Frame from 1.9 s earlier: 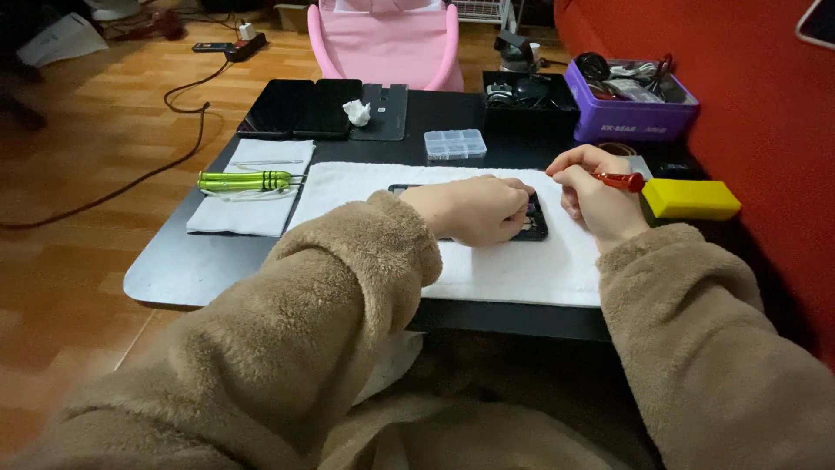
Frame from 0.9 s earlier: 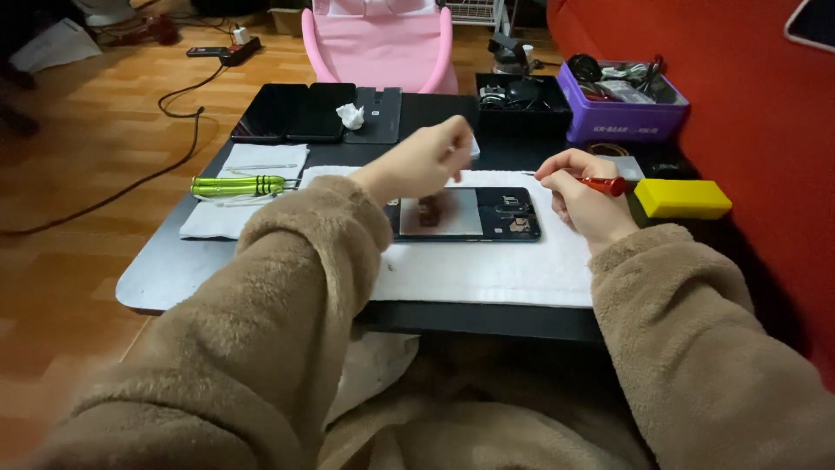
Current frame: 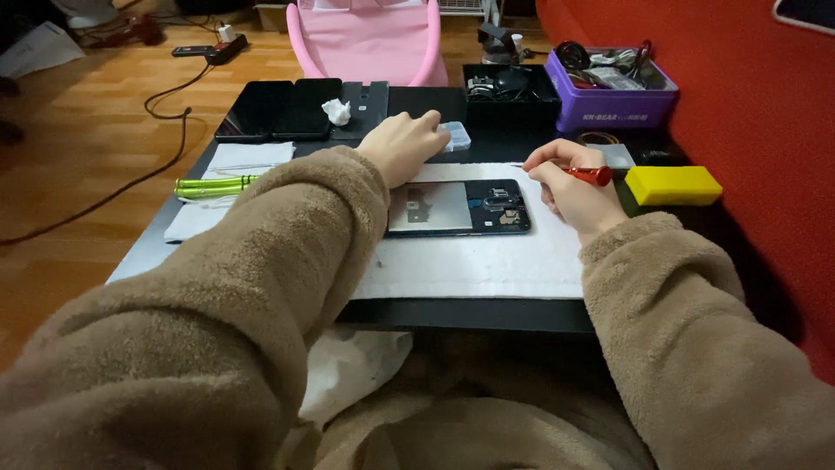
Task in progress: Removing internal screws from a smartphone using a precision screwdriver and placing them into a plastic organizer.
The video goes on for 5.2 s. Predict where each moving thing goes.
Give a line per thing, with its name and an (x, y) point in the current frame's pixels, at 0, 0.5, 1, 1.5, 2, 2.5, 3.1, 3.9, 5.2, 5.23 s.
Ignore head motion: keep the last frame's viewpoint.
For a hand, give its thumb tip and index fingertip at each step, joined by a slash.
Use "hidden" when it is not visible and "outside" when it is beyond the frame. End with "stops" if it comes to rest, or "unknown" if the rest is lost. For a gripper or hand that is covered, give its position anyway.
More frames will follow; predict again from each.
red precision screwdriver: (579, 172) (577, 172) (573, 175) (566, 176) (564, 176) (563, 176) (557, 176) (564, 155) (557, 149) (557, 149)
left hand: (423, 149)/(435, 149) (426, 137)/(429, 140) (426, 150)/(431, 160) (432, 150)/(433, 156) (419, 151)/(420, 161) (414, 142)/(427, 142) (418, 144)/(426, 133) (460, 147)/(470, 135) (489, 188)/(494, 176) (489, 188)/(494, 176)
right hand: (531, 169)/(524, 167) (532, 168)/(522, 164) (530, 173)/(521, 166) (528, 174)/(518, 164) (527, 175)/(518, 166) (528, 176)/(519, 165) (524, 177)/(517, 165) (531, 163)/(529, 154) (512, 178)/(539, 189) (511, 179)/(540, 190)

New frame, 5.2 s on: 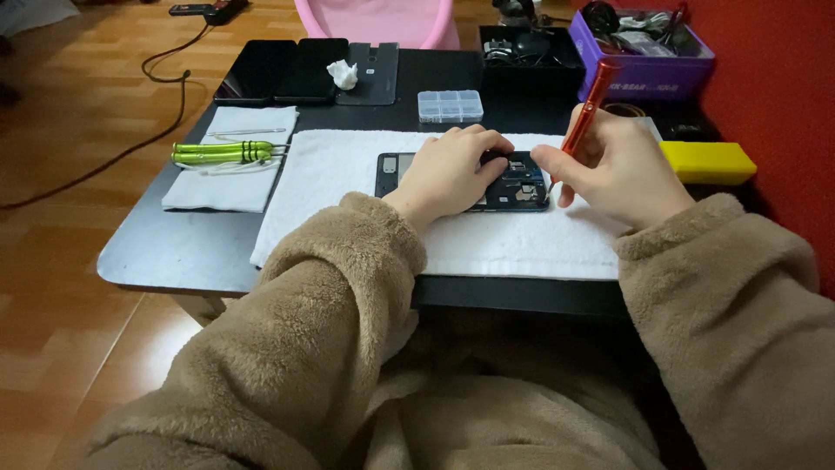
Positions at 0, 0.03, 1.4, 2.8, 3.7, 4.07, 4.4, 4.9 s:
right hand: (531, 152)/(559, 165) (530, 152)/(561, 166) (540, 177)/(567, 182) (560, 190)/(557, 186) (545, 190)/(562, 178) (563, 191)/(551, 201) (529, 146)/(547, 181) (554, 194)/(558, 179)

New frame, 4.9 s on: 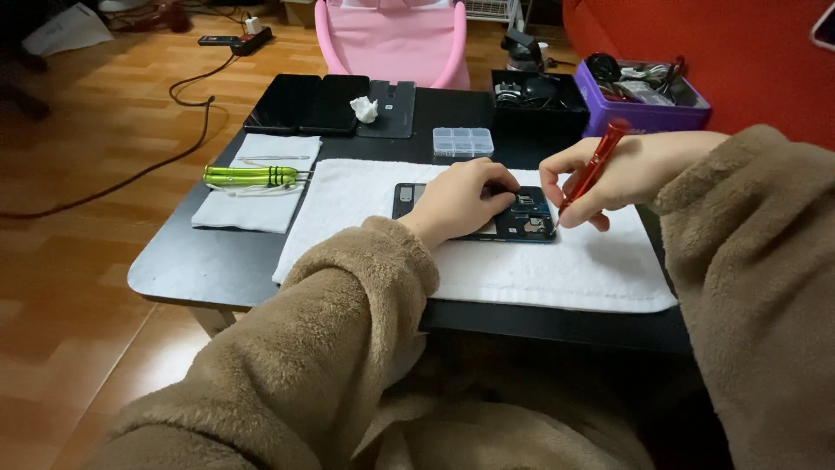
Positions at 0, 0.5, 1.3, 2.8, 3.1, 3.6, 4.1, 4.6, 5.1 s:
red precision screwdriver: (590, 171) (588, 162) (594, 167) (596, 151) (591, 153) (608, 157) (612, 160) (608, 158) (599, 156)
left hand: (512, 194)/(516, 191) (510, 198)/(516, 193) (486, 183)/(502, 188) (523, 232)/(516, 163) (522, 232)/(515, 166) (522, 232)/(511, 179) stops
right hand: (562, 227)/(566, 212) (522, 175)/(566, 224) (578, 218)/(569, 222) (555, 202)/(561, 210) (552, 176)/(554, 201) (553, 192)/(591, 190) (555, 198)/(590, 189) (548, 184)/(590, 197) (555, 205)/(567, 197)

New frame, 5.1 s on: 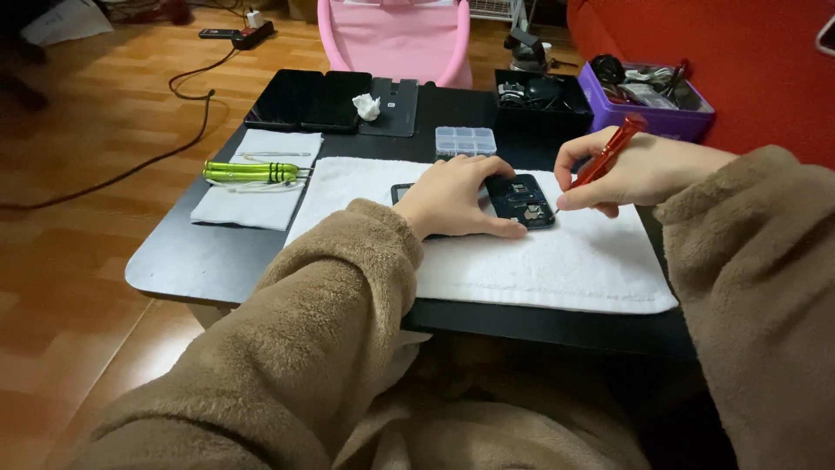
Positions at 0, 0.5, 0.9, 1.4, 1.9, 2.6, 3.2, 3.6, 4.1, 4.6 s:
left hand: (523, 235)/(511, 181) (523, 232)/(514, 181) (522, 233)/(515, 181) (529, 209)/(539, 184) (500, 192)/(542, 188) (518, 189)/(535, 177) (467, 169)/(497, 160) (524, 195)/(531, 183) (536, 209)/(546, 194) (535, 215)/(545, 206)
right hand: (556, 209)/(568, 200) (542, 160)/(561, 198) (564, 206)/(569, 201) (541, 160)/(565, 211) (559, 205)/(572, 202) (545, 153)/(565, 206) (565, 211)/(569, 200) (576, 202)/(569, 211) (548, 181)/(573, 196) (583, 211)/(571, 214)

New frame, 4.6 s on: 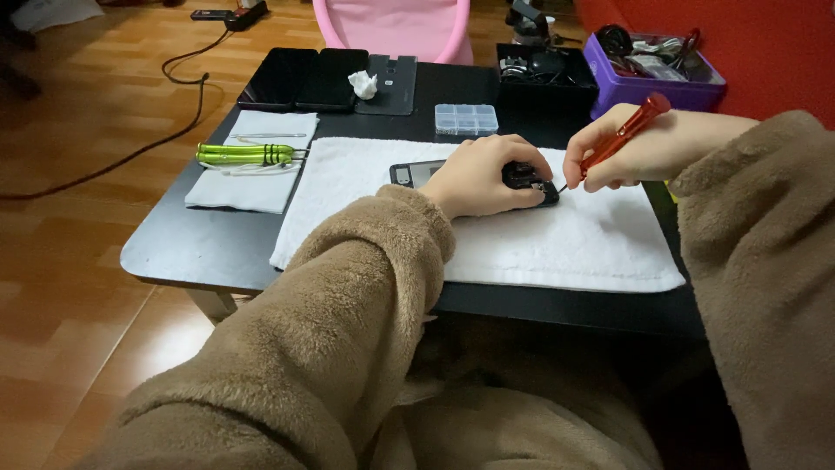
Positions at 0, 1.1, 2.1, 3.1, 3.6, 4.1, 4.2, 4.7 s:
red precision screwdriver: (616, 141) (614, 142) (664, 134) stops
left hand: (539, 193)/(550, 184) (538, 198)/(557, 202) (554, 187)/(559, 186) (442, 143)/(439, 141) (436, 143)/(442, 137) (428, 129)/(442, 120) (429, 123)/(444, 114) (437, 115)/(444, 120)
right hand: (589, 188)/(576, 191) (568, 188)/(578, 187) (610, 143)/(616, 136) stops

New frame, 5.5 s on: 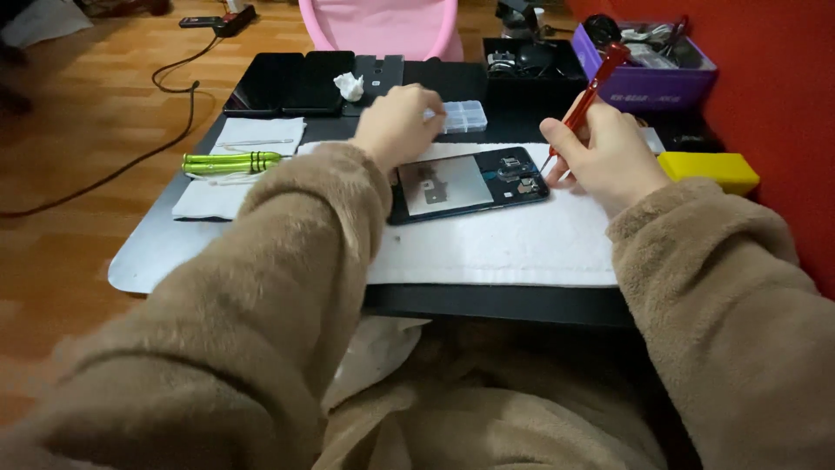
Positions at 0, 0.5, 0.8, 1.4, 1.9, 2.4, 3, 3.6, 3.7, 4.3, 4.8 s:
red precision screwdriver: (582, 106) (565, 99) (569, 101) (579, 100) (562, 99) (584, 106) (582, 110) (599, 114) (595, 115) (595, 112) (588, 118)
left hand: (438, 123)/(443, 118) (511, 153)/(515, 140) (511, 155)/(515, 139) (512, 156)/(513, 141) (511, 156)/(515, 140) (512, 154)/(518, 142) (519, 165)/(535, 161) (523, 174)/(534, 163) (523, 174)/(536, 163) (524, 174)/(538, 168) (518, 169)/(538, 166)
right hand: (540, 117)/(555, 148) (535, 139)/(555, 147) (542, 150)/(544, 150) (547, 136)/(576, 147) (541, 146)/(546, 151) (536, 137)/(576, 148) (531, 150)/(561, 155) (545, 156)/(566, 146) (553, 163)/(558, 150) (547, 115)/(557, 146) (559, 163)/(546, 165)

